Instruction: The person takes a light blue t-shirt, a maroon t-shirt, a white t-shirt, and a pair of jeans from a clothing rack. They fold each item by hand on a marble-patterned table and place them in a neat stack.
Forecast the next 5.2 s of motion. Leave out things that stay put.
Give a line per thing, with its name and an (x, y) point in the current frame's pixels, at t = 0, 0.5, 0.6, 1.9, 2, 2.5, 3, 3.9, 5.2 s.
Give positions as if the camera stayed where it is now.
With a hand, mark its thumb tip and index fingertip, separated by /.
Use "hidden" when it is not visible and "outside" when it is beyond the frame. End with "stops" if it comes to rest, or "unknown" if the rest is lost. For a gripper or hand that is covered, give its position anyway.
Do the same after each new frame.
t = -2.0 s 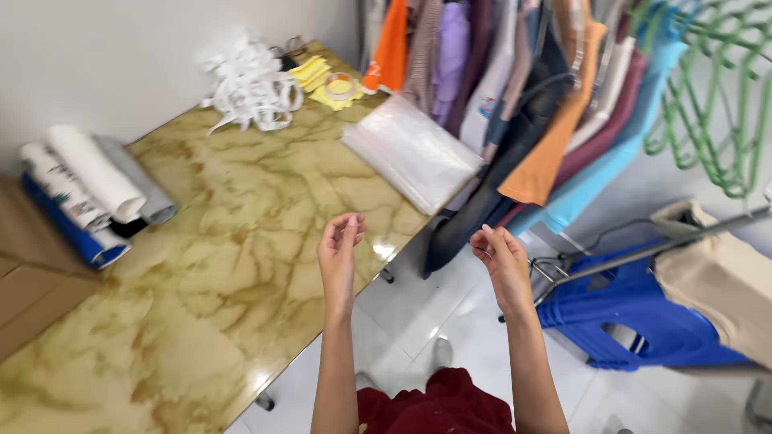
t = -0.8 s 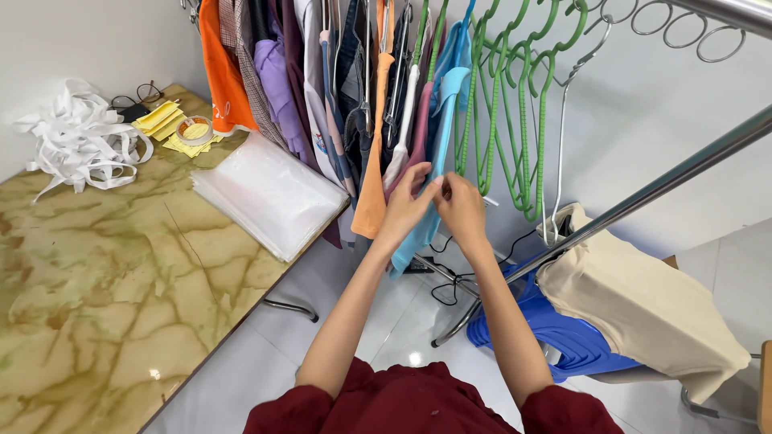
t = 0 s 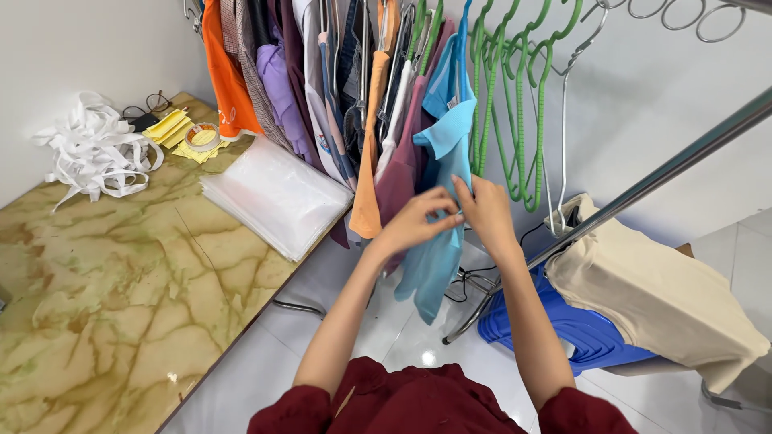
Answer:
light blue polo t-shirt: (444, 181) (464, 197) (462, 195) (399, 297) (382, 297) (259, 404) outside (256, 410) outside
left hand: (462, 220)/(456, 219) (485, 195)/(467, 181) (490, 227)/(470, 192) (369, 264)/(364, 267) (358, 283)/(351, 284) (237, 393)/(210, 370) outside/(133, 421) outside/(135, 409) outside
right hand: (457, 179)/(467, 203) (480, 213)/(492, 240) (479, 226)/(488, 245) (419, 291)/(414, 276) (393, 302)/(389, 289) (249, 408)/(252, 389) outside (288, 343)/(271, 347) (295, 376)/(287, 376)

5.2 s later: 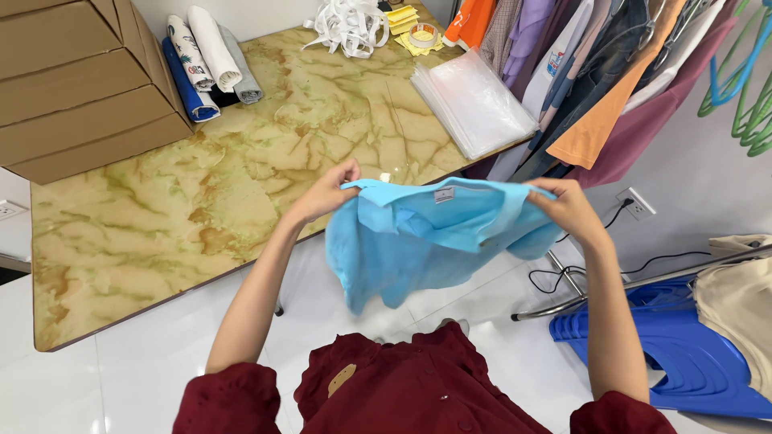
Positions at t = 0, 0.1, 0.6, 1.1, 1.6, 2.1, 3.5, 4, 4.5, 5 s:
light blue polo t-shirt: (422, 241) (421, 242) (414, 239) (402, 227) (407, 225) (406, 251) (410, 224) (404, 224) (380, 209) (371, 209)
left hand: (359, 190)/(358, 182) (353, 194)/(349, 184) (350, 193)/(354, 186) (322, 184)/(330, 176) (322, 171)/(328, 169) (334, 232)/(335, 237) (399, 186)/(386, 166) (403, 193)/(387, 153) (396, 172)/(375, 135) (387, 168)/(363, 132)
right hand: (522, 194)/(514, 192) (513, 205)/(508, 208) (470, 182)/(472, 194) (472, 184)/(462, 185) (484, 177)/(474, 171) (479, 224)/(471, 226) (423, 188)/(416, 169) (419, 183)/(416, 168) (418, 201)/(443, 179) (387, 215)/(415, 197)

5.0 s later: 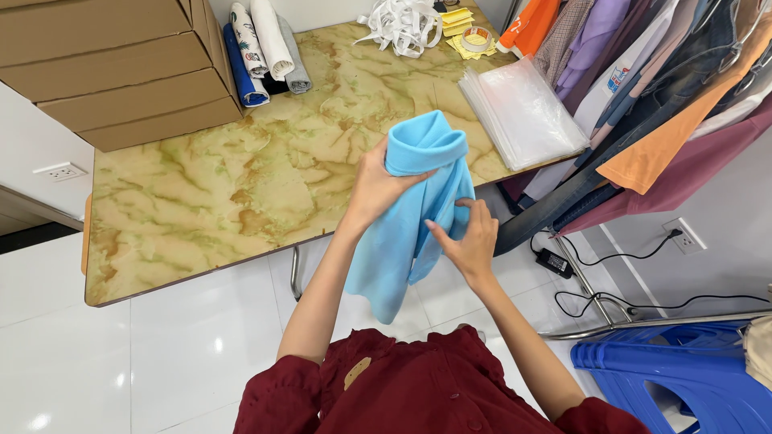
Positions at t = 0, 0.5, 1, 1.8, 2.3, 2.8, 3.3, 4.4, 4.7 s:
light blue polo t-shirt: (413, 215) (417, 214) (414, 207) (395, 199) (391, 217) (380, 166) (369, 142) (378, 145) (368, 156)
left hand: (437, 176)/(415, 136) (436, 186)/(420, 148) (394, 175)/(372, 139) (405, 165)/(380, 131) (344, 175)/(318, 152) (337, 131)/(318, 116) (326, 96)/(308, 90) (363, 133)/(354, 123) (354, 139)/(346, 131)
right hand: (426, 222)/(457, 206) (436, 229)/(453, 227) (498, 211)/(505, 213) (418, 226)/(431, 228) (486, 199)/(481, 193) (460, 149)/(469, 158) (425, 106)/(435, 109) (418, 108)/(429, 101) (354, 134)/(369, 132)

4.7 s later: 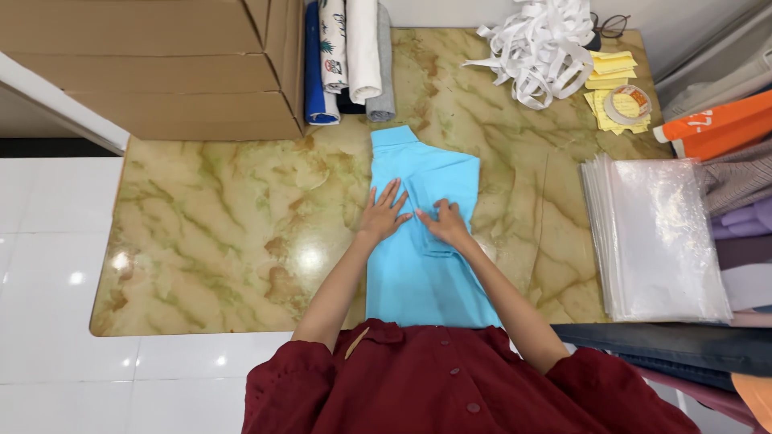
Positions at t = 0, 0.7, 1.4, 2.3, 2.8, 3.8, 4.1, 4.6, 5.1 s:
light blue polo t-shirt: (425, 239) (431, 239) (429, 239) (424, 248) (423, 251) (423, 257) (421, 255) (424, 253) (425, 247)
left hand: (414, 212)/(408, 192) (446, 217)/(435, 195) (381, 133)/(386, 154) (434, 203)/(427, 170) (422, 204)/(408, 199) (401, 207)/(404, 198) (408, 225)/(410, 199) (402, 215)/(399, 200) (398, 204)/(396, 183)
right hand: (417, 212)/(435, 207) (445, 196)/(457, 174) (472, 179)/(478, 172) (428, 182)/(420, 173) (428, 197)/(427, 178) (446, 211)/(436, 200) (443, 209)/(431, 191) (455, 202)/(449, 190) (448, 203)/(451, 186)

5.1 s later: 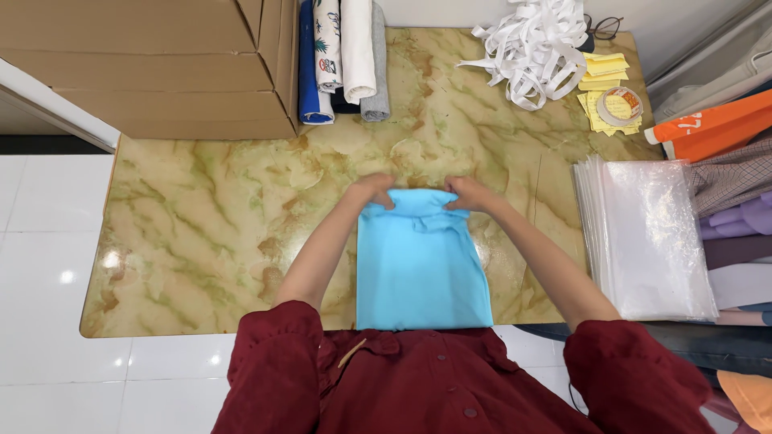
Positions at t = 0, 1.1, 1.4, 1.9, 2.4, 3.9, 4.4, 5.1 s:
left hand: (394, 213)/(392, 190) (411, 222)/(406, 195) (405, 225)/(410, 199) (407, 206)/(411, 200) (416, 233)/(408, 204) (400, 220)/(403, 192) (398, 191)/(403, 184) (396, 196)/(402, 173)
right hand: (445, 210)/(447, 193) (433, 213)/(426, 189) (433, 222)/(429, 197) (426, 228)/(421, 198) (427, 228)/(418, 210) (421, 217)/(412, 198) (430, 218)/(417, 184) (428, 206)/(428, 177)

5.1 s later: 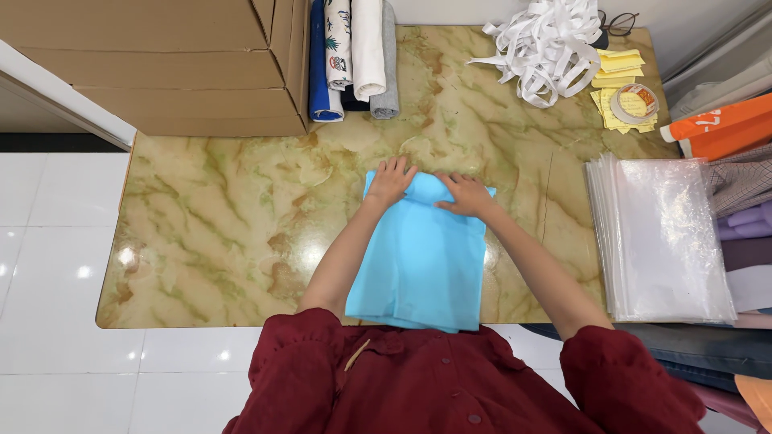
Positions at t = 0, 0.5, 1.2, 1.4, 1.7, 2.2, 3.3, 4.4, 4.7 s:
light blue polo t-shirt: (422, 247) (422, 244) (424, 232) (424, 232) (425, 233) (425, 227) (429, 206) (437, 117) (421, 74)
left hand: (403, 194)/(409, 172) (402, 180)/(405, 177) (398, 204)/(409, 174) (403, 209)/(412, 176) (413, 214)/(418, 182) (403, 209)/(418, 188) (411, 200)/(417, 191) (439, 162)/(412, 143) (439, 116)/(408, 106)
right hand: (436, 205)/(436, 176) (437, 205)/(431, 179) (423, 207)/(424, 175) (422, 199)/(424, 175) (424, 208)/(424, 183) (436, 217)/(432, 189) (432, 223)/(430, 188) (435, 187)/(450, 160) (436, 186)/(447, 152)

